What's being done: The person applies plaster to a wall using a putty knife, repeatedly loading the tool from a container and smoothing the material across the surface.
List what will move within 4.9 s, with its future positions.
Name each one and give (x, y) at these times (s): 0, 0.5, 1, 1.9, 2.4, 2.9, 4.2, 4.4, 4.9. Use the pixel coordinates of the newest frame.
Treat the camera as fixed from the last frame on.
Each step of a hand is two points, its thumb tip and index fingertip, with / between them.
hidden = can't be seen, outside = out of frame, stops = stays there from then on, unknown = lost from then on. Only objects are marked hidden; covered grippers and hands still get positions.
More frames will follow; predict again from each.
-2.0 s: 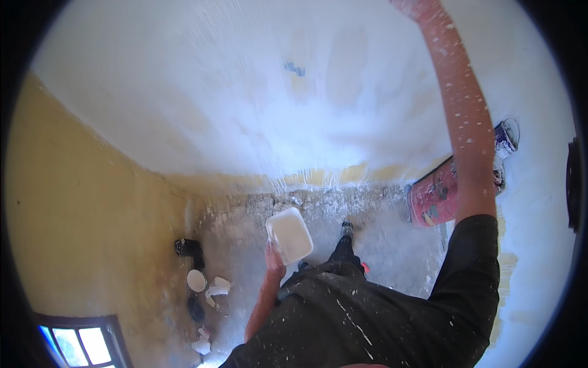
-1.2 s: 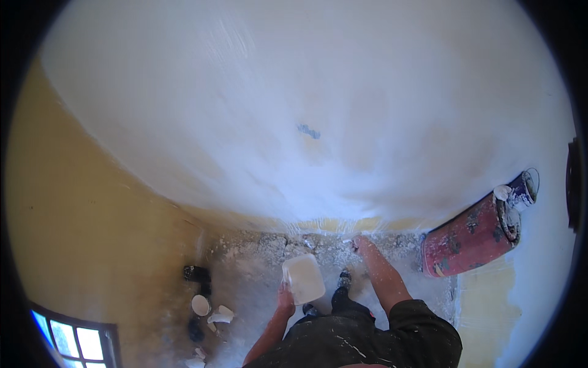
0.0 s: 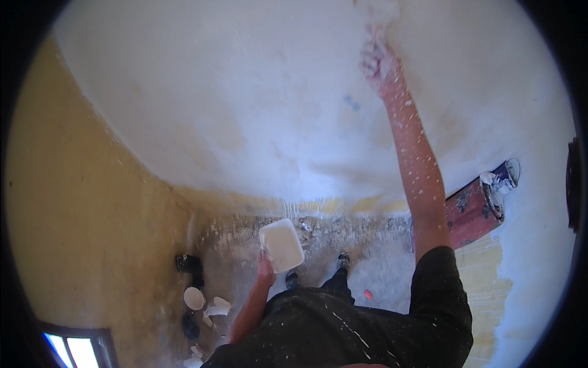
white rectangular plastic tub: (281, 246) (291, 250) (295, 239) (296, 252) (359, 217) (401, 212) (424, 202) (420, 203) (416, 207)
wide flat paint brush: (378, 18) (338, 205) (364, 26) (341, 240) (406, 248) (416, 255) (469, 129) (442, 170) (459, 154)
left hand: (263, 250)/(267, 246) (276, 258)/(277, 250) (281, 243)/(281, 237) (283, 260)/(284, 252) (345, 217)/(344, 209) (394, 207)/(393, 208) (412, 192)/(411, 193) (408, 195)/(406, 195) (405, 202)/(404, 202)
right hand: (378, 37)/(363, 31) (339, 199)/(336, 201) (379, 23)/(366, 24) (340, 243)/(339, 246) (401, 253)/(401, 255) (415, 267)/(413, 268) (474, 142)/(467, 142) (445, 183)/(440, 187) (467, 165)/(464, 166)

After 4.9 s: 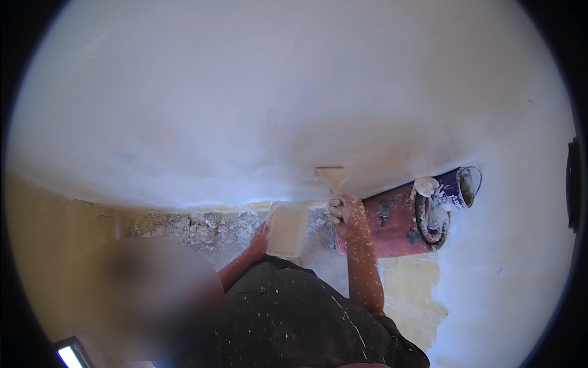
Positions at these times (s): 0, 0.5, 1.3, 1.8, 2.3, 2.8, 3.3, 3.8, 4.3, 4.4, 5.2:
white rectangular plastic tub: (287, 230) (274, 251) (257, 261) (263, 260) (265, 263) (263, 265) (262, 260) (263, 263) (266, 266) (272, 263) (263, 264)
wide flat paint brush: (332, 178) (382, 137) (301, 196) (441, 34) (309, 181) (410, 95) (292, 202) (453, 57) (301, 215) (307, 212) (309, 105)
left hand: (267, 226)/(271, 222) (253, 256)/(259, 248) (240, 265)/(244, 257) (245, 263)/(250, 255) (247, 266)/(251, 259) (247, 270)/(249, 262) (243, 265)/(248, 259) (248, 268)/(251, 259) (250, 268)/(253, 261) (253, 266)/(256, 260) (246, 267)/(250, 260)
right hand: (344, 196)/(338, 197) (391, 183)/(370, 163) (299, 200)/(296, 206) (416, 96)/(383, 82) (307, 192)/(302, 193) (385, 141)/(373, 136) (284, 203)/(285, 206) (406, 135)/(389, 121) (297, 213)/(294, 212) (299, 208)/(297, 207) (308, 157)/(300, 142)

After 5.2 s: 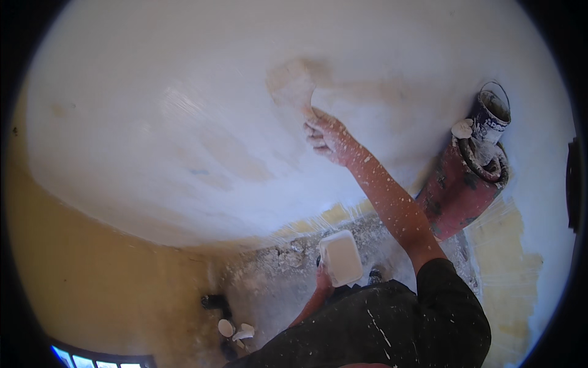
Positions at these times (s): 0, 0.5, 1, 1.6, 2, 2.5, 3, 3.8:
white rectangular plastic tub: (341, 259) (334, 261) (338, 259) (347, 257) (340, 267) (332, 268) stops
wide flat paint brush: (295, 90) (327, 162) (325, 89) (364, 160) (349, 125) (355, 187) (344, 136) (337, 157)
left hand: (325, 263)/(328, 258) (321, 269)/(321, 261) (322, 265)/(324, 260) (327, 263)/(330, 258) (322, 272)/(326, 268) (318, 274)/(317, 268) stops
right hand: (309, 121)/(305, 117) (326, 177)/(327, 177) (334, 132)/(327, 121) (358, 169)/(359, 170) (357, 151)/(350, 151) (349, 191)/(349, 193) (350, 162)/(343, 160) (344, 179)/(340, 178)

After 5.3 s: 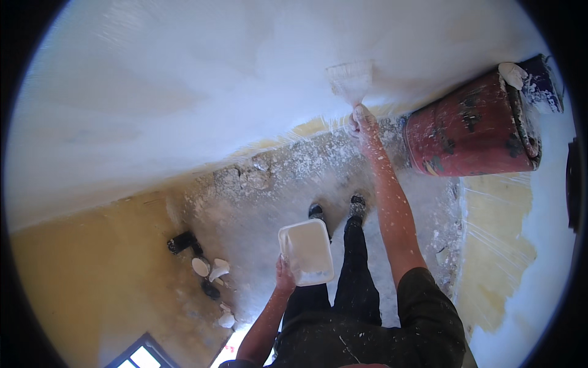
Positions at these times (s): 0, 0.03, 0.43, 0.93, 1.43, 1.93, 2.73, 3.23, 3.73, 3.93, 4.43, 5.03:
white rectangular plastic tub: (306, 252) (307, 251) (322, 244) (345, 236) (354, 239) (358, 236) stops
wide flat paint brush: (351, 85) (351, 91) (341, 124) (340, 91) (329, 122) (347, 103) (366, 119) (394, 99) (388, 124) (406, 96) (426, 89) (434, 92)
left hand: (283, 258)/(290, 249) (284, 257)/(291, 248) (302, 248)/(309, 242) (325, 238)/(330, 233) (338, 242)/(341, 238) (342, 238)/(345, 234) (348, 235)/(351, 230) stops
right hand: (358, 110)/(352, 118) (357, 113)/(352, 121) (344, 139)/(343, 143) (341, 110)/(331, 96) (333, 135)/(331, 143) (357, 115)/(346, 119) (367, 126)/(366, 131) (403, 103)/(399, 104) (391, 125)/(392, 128) (414, 104)/(414, 108) (434, 89)/(431, 90) (443, 100)/(442, 102)

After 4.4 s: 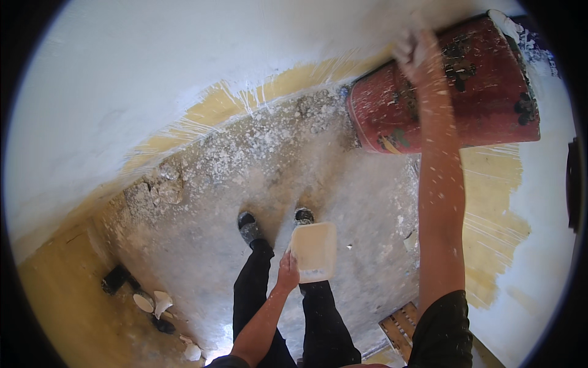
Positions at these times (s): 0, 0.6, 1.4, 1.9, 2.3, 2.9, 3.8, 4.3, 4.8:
white rectangular plastic tub: (312, 252) (312, 249) (314, 248) (311, 258) (346, 264) (379, 289) (494, 186) (470, 107) (461, 101)
wide flat paint brush: (404, 24) (412, 34) (362, 96) (371, 297) (404, 277) outside (533, 206) (561, 117) (550, 126)
left hand: (292, 256)/(294, 248) (291, 253)/(292, 245) (293, 252)/(295, 244) (291, 268)/(287, 256) (306, 277)/(305, 253) (327, 320)/(324, 278) (495, 173)/(462, 139) (467, 106)/(438, 88) (462, 114)/(427, 98)
right hand: (418, 23)/(411, 26) (427, 45)/(424, 50) (370, 114)/(369, 113) (371, 307)/(371, 302) (394, 294)/(391, 291) outside/(477, 345) (544, 223)/(533, 211) (564, 158)/(558, 127) (556, 143)/(543, 125)

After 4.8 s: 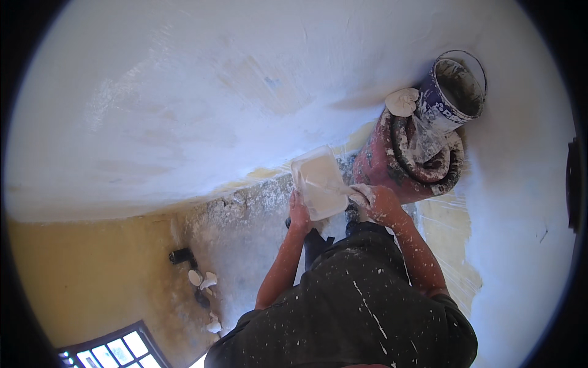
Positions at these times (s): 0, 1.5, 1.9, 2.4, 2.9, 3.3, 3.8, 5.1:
white rectangular plastic tub: (321, 183) (303, 199) (304, 195) (306, 201) (310, 196) (306, 204) (308, 207) (317, 176)
wide flat paint brush: (331, 191) (349, 108) (361, 27) (352, 135) (381, 30) (373, 144) (372, 110) (340, 38)
left hand: (298, 192)/(301, 185) (287, 208)/(292, 199) (287, 205)/(292, 197) (291, 210)/(294, 201) (293, 203)/(299, 196) (292, 211)/(292, 203) (295, 218)/(293, 209) (295, 185)/(298, 177)
right hand: (356, 197)/(357, 189) (344, 114)/(344, 113) (384, 73)/(369, 62) (355, 146)/(350, 148) (402, 74)/(386, 70) (374, 168)/(370, 168) (378, 142)/(386, 125) (356, 78)/(348, 69)

